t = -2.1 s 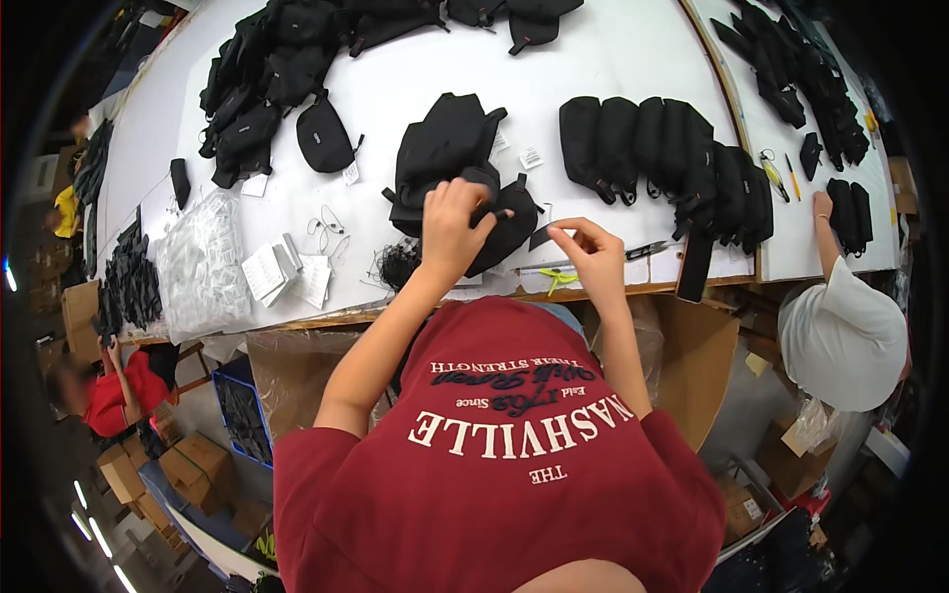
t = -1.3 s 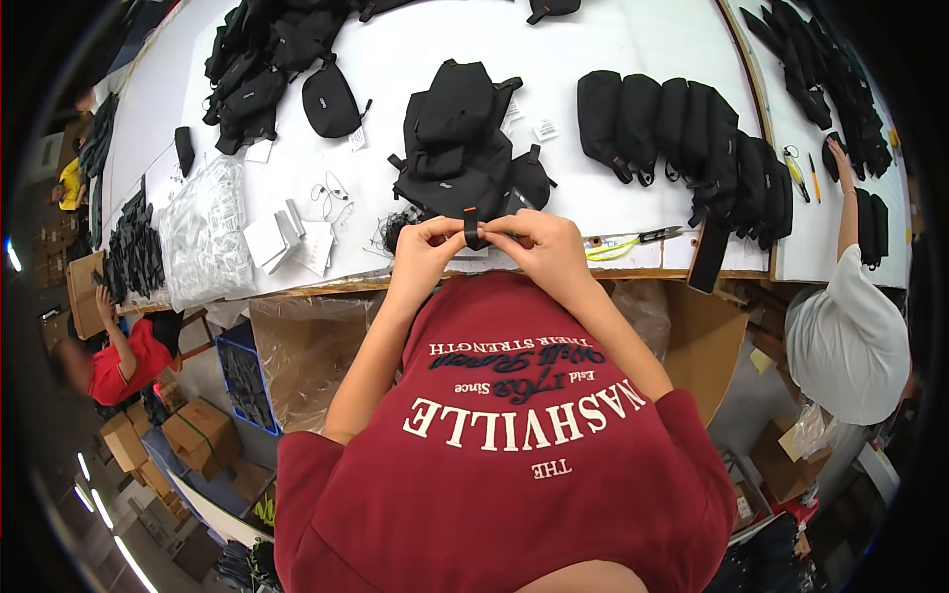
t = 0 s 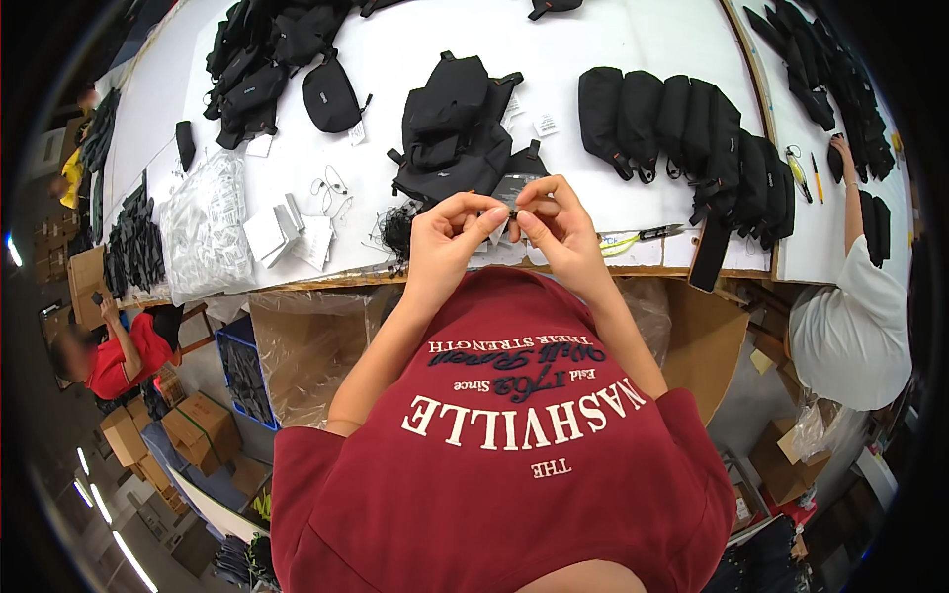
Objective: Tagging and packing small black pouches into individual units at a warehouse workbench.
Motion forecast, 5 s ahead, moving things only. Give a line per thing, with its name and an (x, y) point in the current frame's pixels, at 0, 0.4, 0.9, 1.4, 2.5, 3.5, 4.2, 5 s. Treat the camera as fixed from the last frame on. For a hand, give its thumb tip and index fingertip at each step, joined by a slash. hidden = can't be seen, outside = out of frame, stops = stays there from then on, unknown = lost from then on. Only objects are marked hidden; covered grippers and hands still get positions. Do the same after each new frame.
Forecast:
black zippered pouch: (448, 178) (448, 178) (448, 178) (448, 178) (455, 197) (478, 251) (468, 262) (480, 265)
dark hang tag with string: (512, 193) (510, 202) (508, 240) (505, 229) (527, 235) hidden hidden hidden
left hand: (499, 212)/(500, 212) (502, 223)/(497, 226) (500, 218)/(493, 224) (493, 206)/(485, 215) (539, 279)/(527, 274) (463, 272)/(474, 254) (471, 297)/(478, 281) (451, 287)/(469, 266)
right hand: (521, 216)/(523, 206) (519, 225)/(523, 211) (518, 228)/(523, 216) (510, 218)/(518, 207) (491, 172)/(493, 167) (514, 256)/(512, 245) (505, 245)/(501, 234) (544, 118)/(548, 117)

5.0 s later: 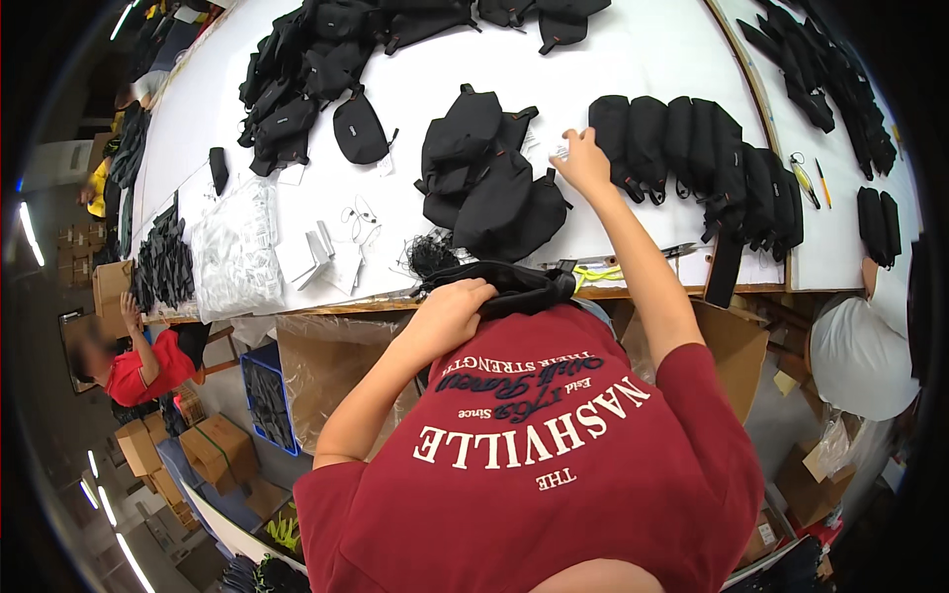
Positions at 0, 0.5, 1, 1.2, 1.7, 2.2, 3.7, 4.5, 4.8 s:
black zippered pouch: (501, 286) (494, 277) (495, 261) (486, 261) (481, 264) (491, 269) (502, 260) (514, 273) (513, 274)
dark hang tag with string: hidden hidden hidden (565, 281) (630, 197) (600, 194) (539, 228) hidden hidden
small white packet: (562, 150) (514, 249) hidden hidden hidden hidden hidden hidden hidden
left hand: (474, 308)/(491, 287) (496, 303)/(508, 287) (480, 298)/(492, 285) (471, 295)/(479, 283) (474, 297)/(473, 285) (486, 301)/(488, 290) (499, 289)/(509, 278) (507, 293)/(513, 286) (503, 285)/(507, 274)
right hand: (558, 148)/(562, 147) (534, 251)/(529, 231) (557, 287)/(555, 260) (559, 285)/(557, 267) (634, 196)/(649, 195) (616, 184)/(599, 194) (549, 214)/(560, 231) (539, 281)/(554, 273) (537, 282)/(550, 283)

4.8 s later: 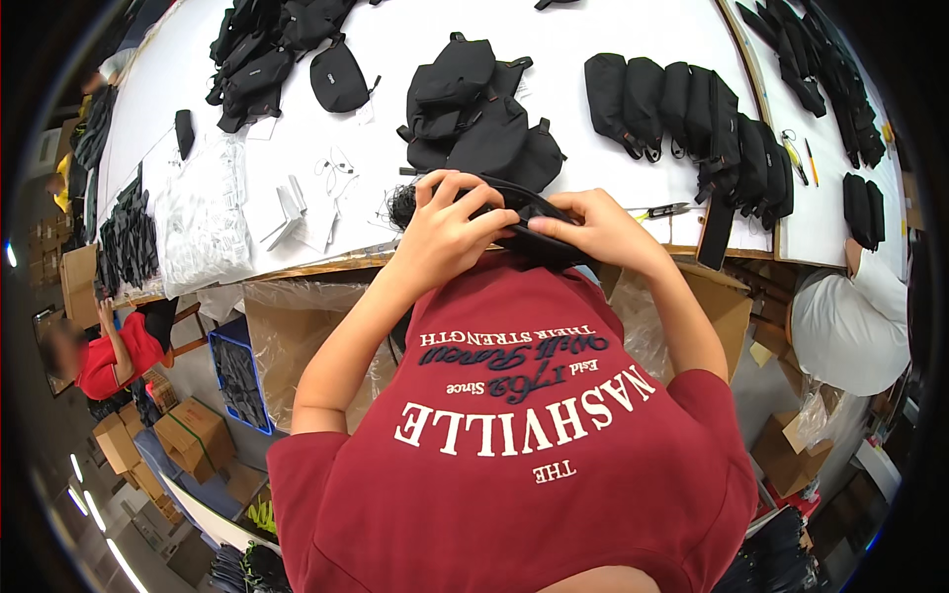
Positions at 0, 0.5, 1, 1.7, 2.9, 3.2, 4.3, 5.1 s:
black zippered pouch: (512, 219) (494, 164) (501, 211) (509, 194) (548, 197) (520, 200) (650, 65) (650, 65)
left hand: (501, 231)/(507, 218) (481, 159)/(457, 125) (485, 173)/(503, 156) (477, 80)/(486, 98) (498, 217)/(522, 152) (457, 218)/(463, 187) (395, 194)/(383, 183) (364, 195)/(361, 195)
right hand: (537, 230)/(548, 231) (536, 194)/(548, 202) (535, 113)/(542, 92) (540, 163)/(542, 154) (573, 192)/(585, 155) (602, 177)/(571, 167) (672, 148)/(683, 139) (524, 220)/(525, 221)

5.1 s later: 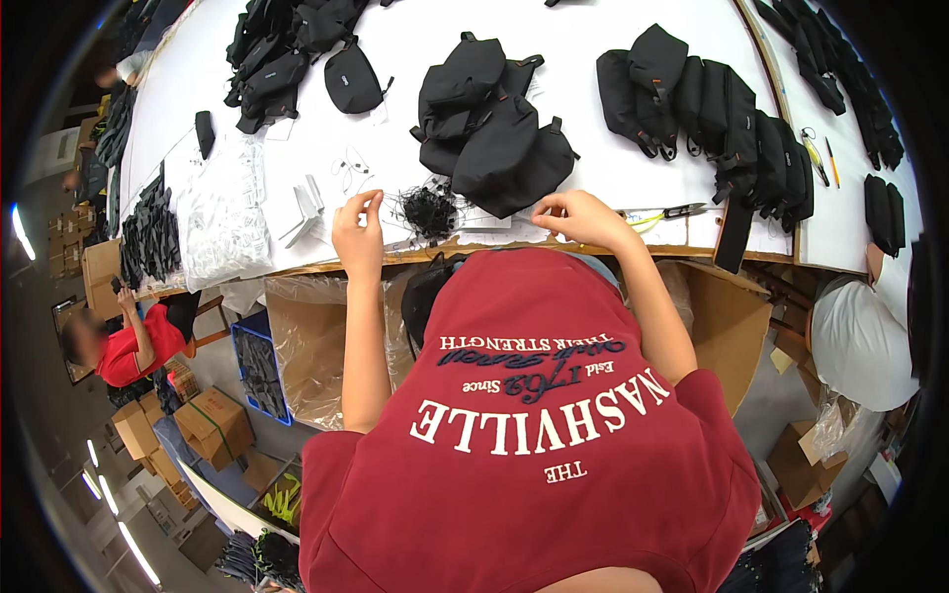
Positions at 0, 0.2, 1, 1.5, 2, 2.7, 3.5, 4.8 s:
dark hang tag: hidden hidden hidden hidden (354, 222) (348, 211) (500, 220) (514, 241)
thin black tag string: (385, 197) (376, 191) (466, 201) (552, 167) (539, 213) (533, 208) (519, 199) (519, 191)
left hand: (378, 196)/(375, 196) (363, 189)/(364, 188) (465, 209)/(447, 203) (350, 234)/(334, 224) (351, 220)/(340, 220) (352, 211)/(344, 207) (518, 219)/(521, 186) (517, 200)/(515, 199)
right hand: (536, 221)/(538, 221) (527, 222)/(530, 223) (473, 177)/(463, 193) (557, 165)/(554, 195) (543, 191)/(539, 217) (536, 205)/(539, 230) (530, 202)/(531, 215) (528, 192)/(525, 208)

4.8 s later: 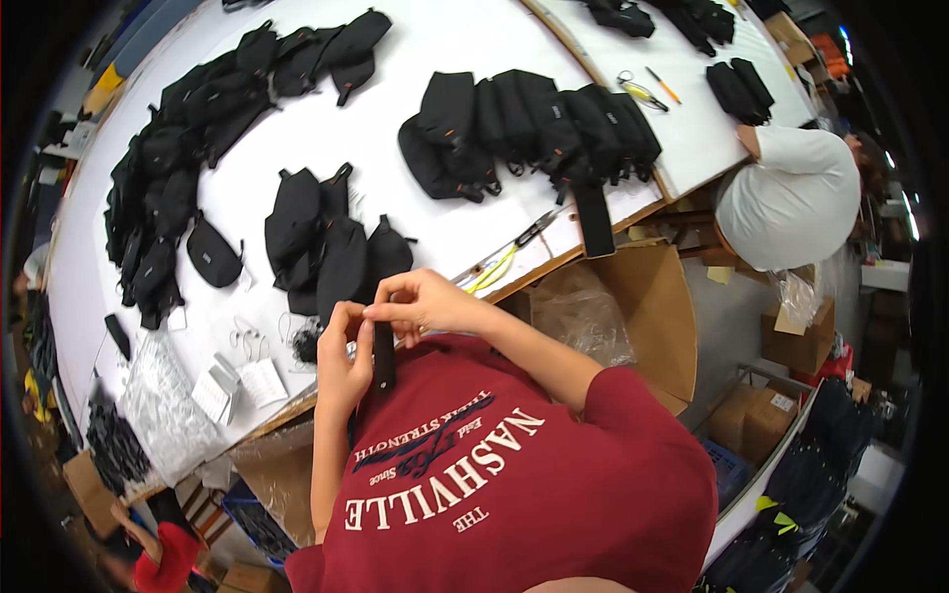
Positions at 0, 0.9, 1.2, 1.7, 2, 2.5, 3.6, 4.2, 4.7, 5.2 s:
black zippered pouch: (341, 267) (343, 261) (359, 284) (354, 287) (349, 291) (347, 289) (329, 302) (329, 302) (329, 302) (336, 309)
dark hang tag: (383, 356) (391, 341) (426, 318) (460, 300) (458, 312) (437, 290) (391, 311) (391, 317) (396, 326) (412, 330)
thin black tag string: (366, 313) (399, 301) (434, 268) (466, 258) (446, 277) hidden (366, 311) (395, 317) (399, 315) hidden
left hand: (369, 321)/(367, 320) (372, 300)/(346, 278) (319, 294)/(316, 281) (405, 322)/(419, 289) (414, 321)/(411, 309) (413, 315)/(414, 300) (350, 324)/(351, 318) (387, 327)/(385, 328) (395, 328)/(392, 331) (405, 347)/(398, 349)
right hand: (371, 312)/(379, 323) (407, 295)/(408, 303) (447, 275)/(449, 285) (475, 264)/(478, 271) (457, 283)/(461, 282) (442, 287)/(445, 282) (414, 295)/(413, 289) (408, 310)/(405, 300) (407, 312)/(404, 303) (373, 297)/(375, 290)

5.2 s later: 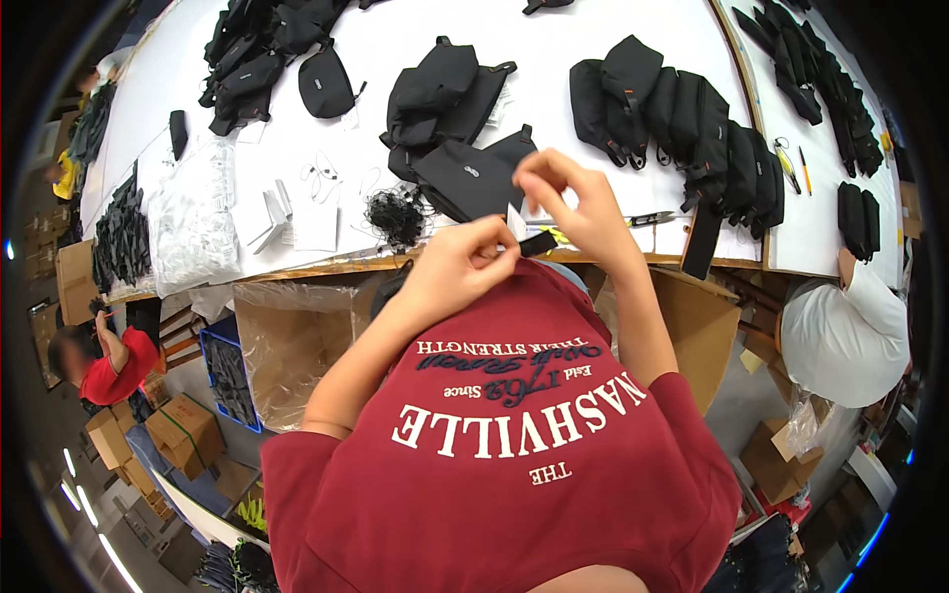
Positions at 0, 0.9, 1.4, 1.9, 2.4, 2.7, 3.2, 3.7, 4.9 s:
black zippered pouch: (469, 181) (485, 235) (455, 243) (462, 250) (461, 279) (449, 238) (471, 244) (502, 240) (512, 220)
dark hang tag: (535, 242) hidden hidden hidden (538, 238) (553, 269) (667, 152) (563, 148) hidden
left hand: (513, 255)/(504, 254) (460, 250)/(480, 211) (456, 269)/(469, 264) (445, 275)/(453, 270) (449, 303)/(452, 296) (429, 277)/(420, 260) (442, 273)/(439, 250) (476, 260)/(467, 244) (488, 120)/(490, 108)
right hand: (513, 189)/(514, 185) (526, 236)/(513, 218) (506, 267)/(507, 254) (495, 273)/(499, 266) (500, 298)/(498, 288) (543, 299)/(533, 240) (664, 161)/(651, 159) (583, 141)/(567, 160) (548, 256)/(551, 242)

